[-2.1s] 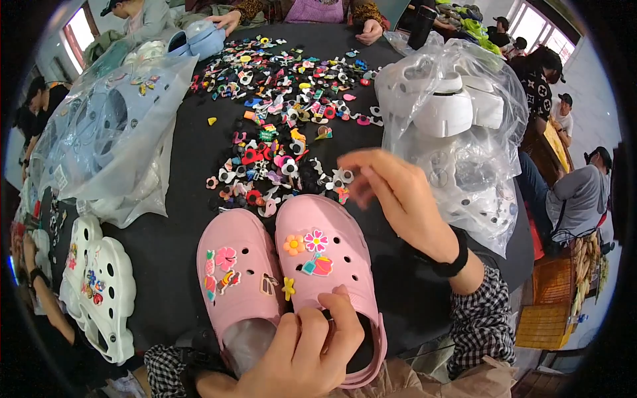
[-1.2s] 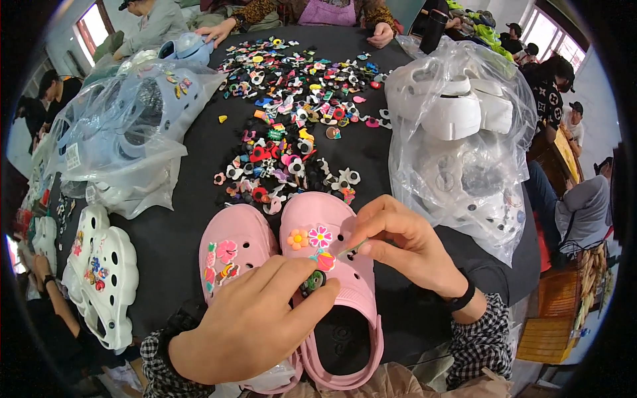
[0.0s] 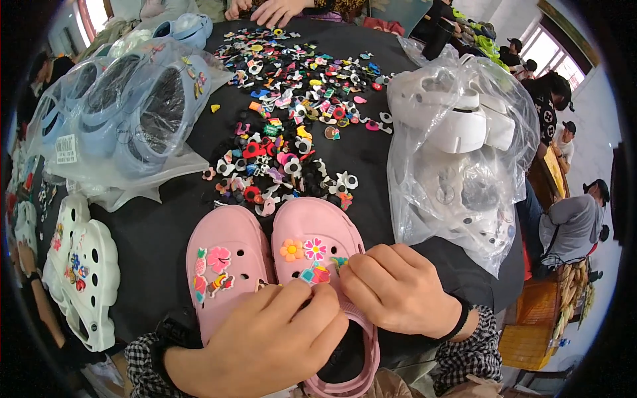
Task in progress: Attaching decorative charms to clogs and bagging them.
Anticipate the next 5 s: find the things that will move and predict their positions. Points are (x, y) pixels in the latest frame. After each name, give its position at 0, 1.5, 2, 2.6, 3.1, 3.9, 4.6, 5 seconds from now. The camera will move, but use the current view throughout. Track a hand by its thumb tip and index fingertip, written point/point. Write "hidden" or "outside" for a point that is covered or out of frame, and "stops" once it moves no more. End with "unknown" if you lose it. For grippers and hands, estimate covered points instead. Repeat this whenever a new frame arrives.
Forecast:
pink clog with stuffing and hibiscus charm: (231, 279) (231, 279) (231, 279) (231, 279) (238, 307) (244, 296) (253, 302) (242, 302)
pink clog with flower charms: (326, 283) (320, 264) (338, 246) (310, 315) (319, 305) (334, 302) (332, 310) (332, 310)
slim green charm: (340, 263) hidden hidden (362, 270) stops
black and green charm: hidden hidden hidden (261, 218) (290, 214) (318, 246) (263, 226) (316, 167)
left hand: (317, 332)/(328, 311) (334, 333)/(327, 300) (349, 322)/(354, 298) (250, 248)/(227, 110) (215, 305)/(201, 253) (226, 320)/(200, 272) (228, 345)/(253, 311) (223, 350)/(238, 313)
right hand: (353, 295)/(352, 280) (355, 266)/(294, 181) (368, 272)/(321, 184) (283, 248)/(250, 197) (296, 231)/(278, 208) (326, 257)/(310, 246) (267, 238)/(247, 231) (320, 200)/(286, 190)

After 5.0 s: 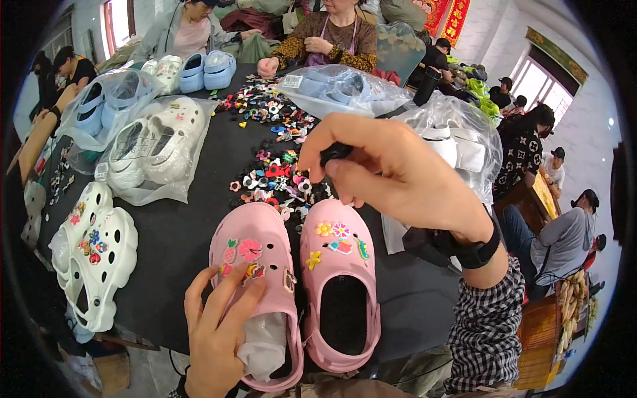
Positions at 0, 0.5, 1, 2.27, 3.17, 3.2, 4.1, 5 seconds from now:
pink clog with stuffing and hibiscus charm: (257, 289) (266, 291) (272, 289) (258, 293) (270, 295) (271, 295) (279, 297) (271, 289)
black and green charm: (335, 153) (281, 205) (293, 240) (368, 187) hidden hidden hidden hidden
left hand: (235, 327)/(258, 285) (248, 328)/(266, 294) (256, 330)/(273, 300) (248, 336)/(262, 307) (261, 342)/(272, 314) (261, 341)/(273, 315) (268, 344)/(290, 321) (261, 333)/(272, 302)
right hand: (336, 172)/(318, 166) (291, 214)/(260, 197) (302, 253)/(280, 237) (377, 200)/(340, 180) (283, 292)/(248, 278) (283, 293)/(249, 279) (256, 286)/(223, 270) (278, 258)/(273, 242)

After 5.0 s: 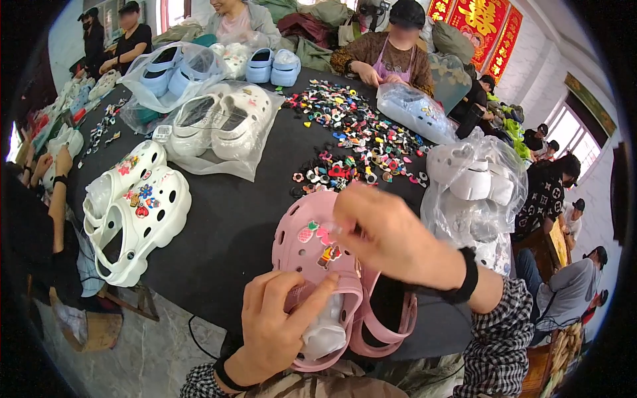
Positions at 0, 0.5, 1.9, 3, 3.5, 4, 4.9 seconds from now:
black and green charm: hidden (345, 203) (307, 249) (299, 250) (296, 268) (303, 275) hidden
left hand: (308, 310)/(332, 279) (307, 309)/(328, 277) (322, 309)/(338, 280) (318, 313)/(338, 282) (311, 317)/(336, 285) (306, 308)/(314, 281) (306, 287)/(300, 257)
right hand: (345, 241)/(348, 225) (356, 210)/(337, 198) (328, 264)/(321, 250) (310, 246)/(302, 238) (302, 261)/(295, 257) (306, 267)/(300, 264) (320, 277)/(318, 264)

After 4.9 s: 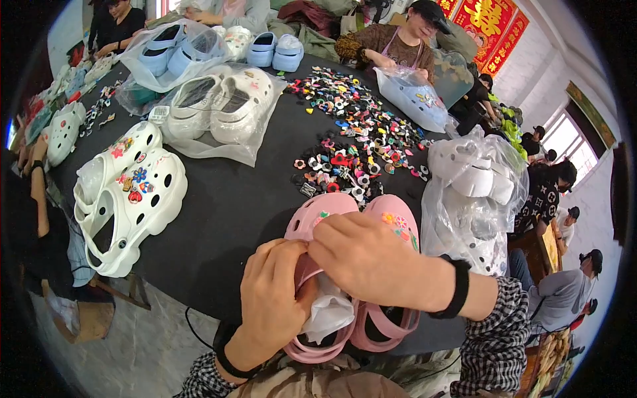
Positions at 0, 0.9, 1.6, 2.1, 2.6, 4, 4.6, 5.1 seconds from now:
pink clog with stuffing and hibiscus charm: (318, 274) (325, 268) (332, 272) (330, 269) (329, 270) (295, 260) (282, 254) (290, 255)
pink clog with flower charms: (390, 284) (390, 284) (390, 284) (390, 284) (390, 284) (370, 266) (356, 282) (364, 279)
slim green charm: (414, 242) hidden hidden hidden hidden (393, 237) (381, 253) (392, 251)
black and green charm: hidden (311, 247) (306, 255) (307, 250) (310, 251) (294, 243) (274, 231) (277, 233)
left hand: (309, 279)/(306, 248) (312, 283)/(300, 271) (309, 284)/(303, 270) (309, 277)/(302, 260) (310, 278)/(300, 248) (299, 287)/(281, 232) (272, 273)/(274, 227) (354, 360)/(355, 312)
right hand: (325, 270)/(323, 256) (328, 246)/(322, 240) (326, 258)/(321, 249) (332, 263)/(323, 248) (339, 263)/(324, 250) (388, 293)/(406, 237) (390, 336)/(396, 255) (387, 316)/(395, 283)

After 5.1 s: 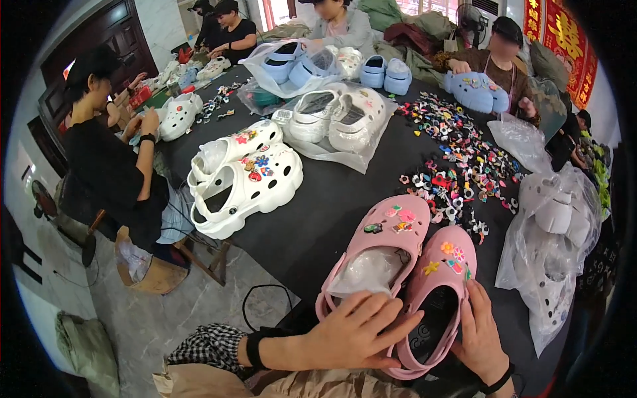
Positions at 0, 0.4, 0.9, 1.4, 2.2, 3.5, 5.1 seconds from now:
pink clog with stuffing and hibiscus charm: (378, 257) (376, 254) (319, 221) (296, 189) (303, 181) (305, 175) (305, 175)
pink clog with flower charms: (436, 294) (431, 293) (368, 265) (324, 239) (322, 218) (333, 217) (333, 217)
slim green charm: (468, 273) (441, 264) (404, 250) (364, 235) hidden (340, 220) hidden
black and green charm: (373, 228) (371, 227) (311, 193) (290, 167) hidden hidden hidden
left hand: (399, 362)/(419, 314) (397, 361)/(397, 316) (336, 316)/(329, 278) (264, 249)/(276, 234) (312, 291)/(314, 271) (318, 100)/(314, 92) unknown
right hand: (445, 338)/(461, 298) (440, 327)/(434, 317) (387, 301)/(366, 281) (328, 271)/(308, 253) (339, 261)/(324, 220) (540, 234)/(552, 201) unknown

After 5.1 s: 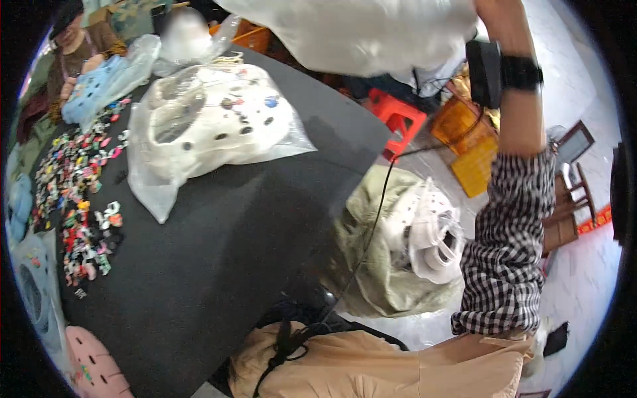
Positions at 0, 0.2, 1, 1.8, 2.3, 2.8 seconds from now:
bagged pair of white platform clogs: (353, 30) (442, 121) (444, 227) (429, 225) (398, 255) (382, 242)
green woven sack: (383, 249) (383, 249) (383, 249) (384, 229) (385, 214) (394, 195)
right hand: outside (517, 78)/(509, 73) (499, 241)/(491, 241) (446, 256)/(440, 245) (426, 284)/(419, 282) (341, 249)/(336, 238)

